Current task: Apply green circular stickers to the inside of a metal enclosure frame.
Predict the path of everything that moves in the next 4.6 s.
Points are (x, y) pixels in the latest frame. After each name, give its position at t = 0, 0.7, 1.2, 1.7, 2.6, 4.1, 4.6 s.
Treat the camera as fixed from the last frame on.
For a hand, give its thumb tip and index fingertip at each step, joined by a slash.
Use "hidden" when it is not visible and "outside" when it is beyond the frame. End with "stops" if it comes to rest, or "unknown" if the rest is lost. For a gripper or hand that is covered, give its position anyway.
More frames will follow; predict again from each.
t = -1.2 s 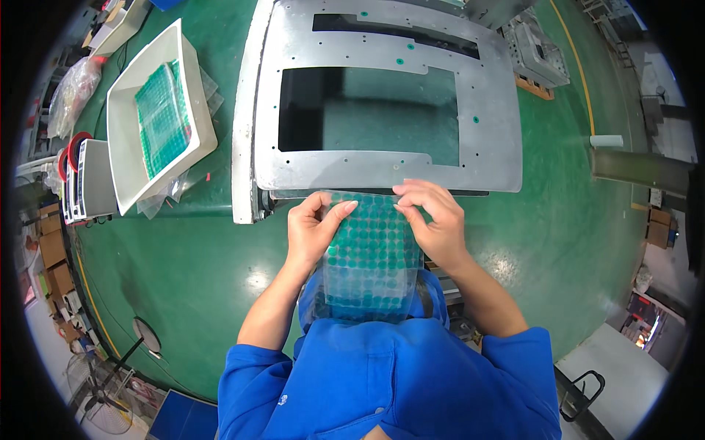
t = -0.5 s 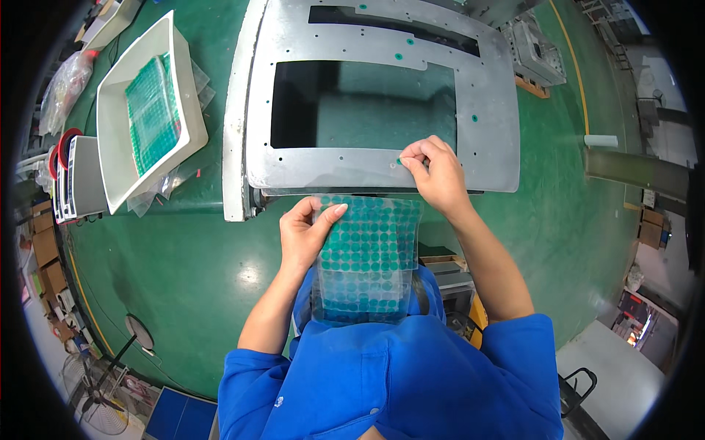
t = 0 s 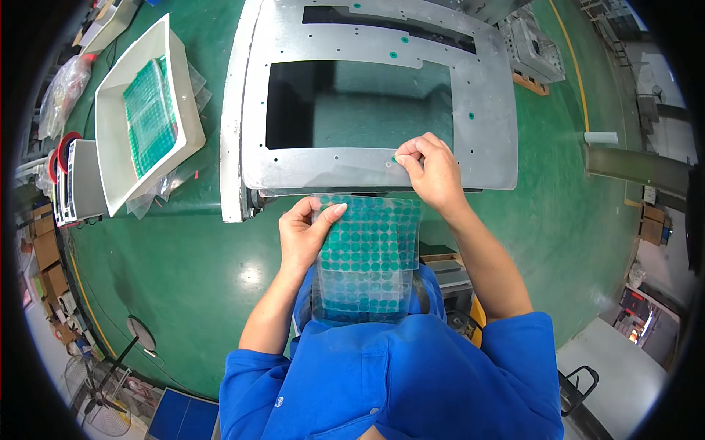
clear sheet of green dot stickers: (367, 257) (366, 255) (367, 256) (367, 258) (338, 263) (325, 238) (326, 254)
left hand: (339, 206)/(331, 213) (339, 205)/(330, 209) (339, 206)/(329, 209) (341, 209)/(331, 210) (295, 229)/(287, 223) (272, 230)/(269, 227) (276, 245)/(272, 242)
right hand: (403, 157)/(404, 156) (402, 159)/(404, 161) (402, 156)/(405, 158) (401, 155)/(401, 157) (373, 204)/(368, 191) (329, 98)/(332, 94) (319, 92)/(328, 82)

